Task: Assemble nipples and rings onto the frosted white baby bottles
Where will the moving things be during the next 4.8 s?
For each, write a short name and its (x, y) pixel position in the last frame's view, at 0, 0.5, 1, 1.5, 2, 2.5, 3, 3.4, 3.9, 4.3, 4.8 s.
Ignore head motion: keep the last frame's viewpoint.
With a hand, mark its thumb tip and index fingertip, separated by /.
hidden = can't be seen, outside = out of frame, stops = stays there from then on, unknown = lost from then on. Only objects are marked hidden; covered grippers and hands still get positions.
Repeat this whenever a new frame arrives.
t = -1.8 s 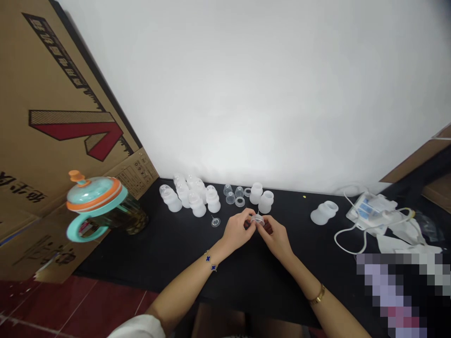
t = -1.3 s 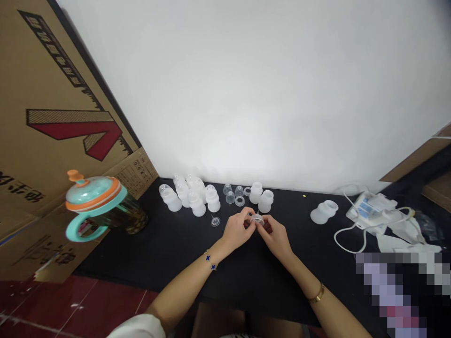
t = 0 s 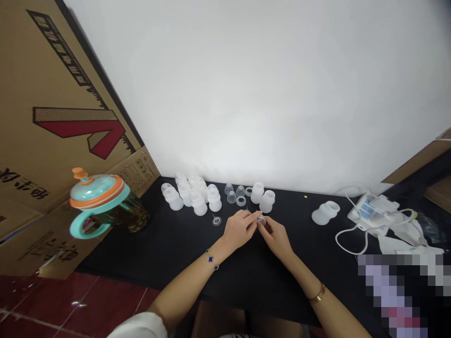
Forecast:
left hand: (254, 220)/(262, 213) (257, 222)/(262, 210) (256, 222)/(262, 214) (255, 222)/(261, 214) (256, 220)/(260, 217) (257, 221)/(260, 220) (256, 222)/(261, 217) (255, 222)/(261, 217) (257, 217)/(263, 209) (261, 221)/(259, 203) (261, 221)/(259, 208)
right hand: (259, 222)/(258, 227) (261, 221)/(259, 223) (259, 222)/(258, 226) (260, 221)/(258, 224) (260, 222)/(258, 227) (260, 221)/(261, 232) (261, 221)/(259, 227) (259, 221)/(259, 226) (260, 220)/(258, 216) (261, 224)/(261, 210) (262, 222)/(261, 210)

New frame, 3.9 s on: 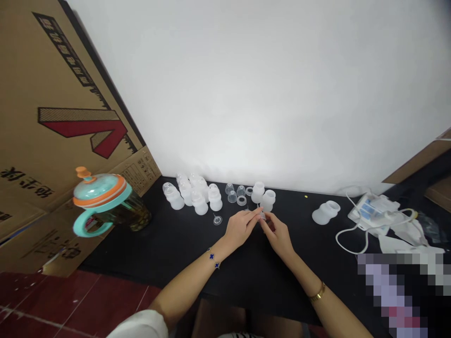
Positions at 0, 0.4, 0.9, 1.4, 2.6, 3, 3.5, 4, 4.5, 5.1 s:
clear nipple with screw ring: (261, 216) (261, 215) (262, 215) (260, 217) (266, 212) (266, 214) (271, 214) (276, 215) (285, 205) (282, 204)
frosted white baby bottle: (268, 201) (268, 201) (268, 201) (268, 201) (268, 200) (271, 207) (263, 214) (260, 218) (258, 215) (257, 214)
right hand: (261, 219)/(259, 216) (262, 223)/(261, 210) (263, 222)/(262, 209) (260, 224)/(260, 209) (266, 218)/(265, 205) (267, 219)/(266, 206) (268, 219)/(268, 208) (270, 221)/(274, 208) (280, 210)/(282, 199) (280, 208)/(278, 202)

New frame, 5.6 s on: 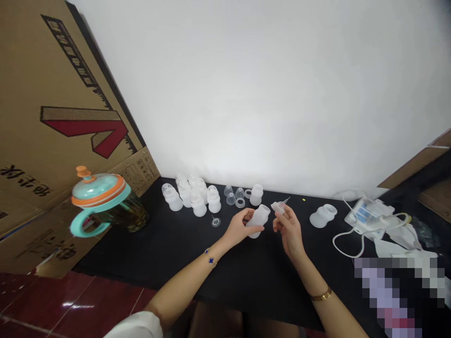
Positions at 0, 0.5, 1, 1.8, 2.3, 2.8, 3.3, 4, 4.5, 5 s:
left hand: (264, 229)/(259, 214) (265, 231)/(260, 216) (265, 230)/(262, 216) (265, 230)/(263, 219) (265, 230)/(262, 217) (265, 230)/(261, 217) (265, 229)/(262, 216) (265, 230)/(265, 220) stops
right hand: (276, 212)/(278, 205) (269, 217)/(270, 205) stops

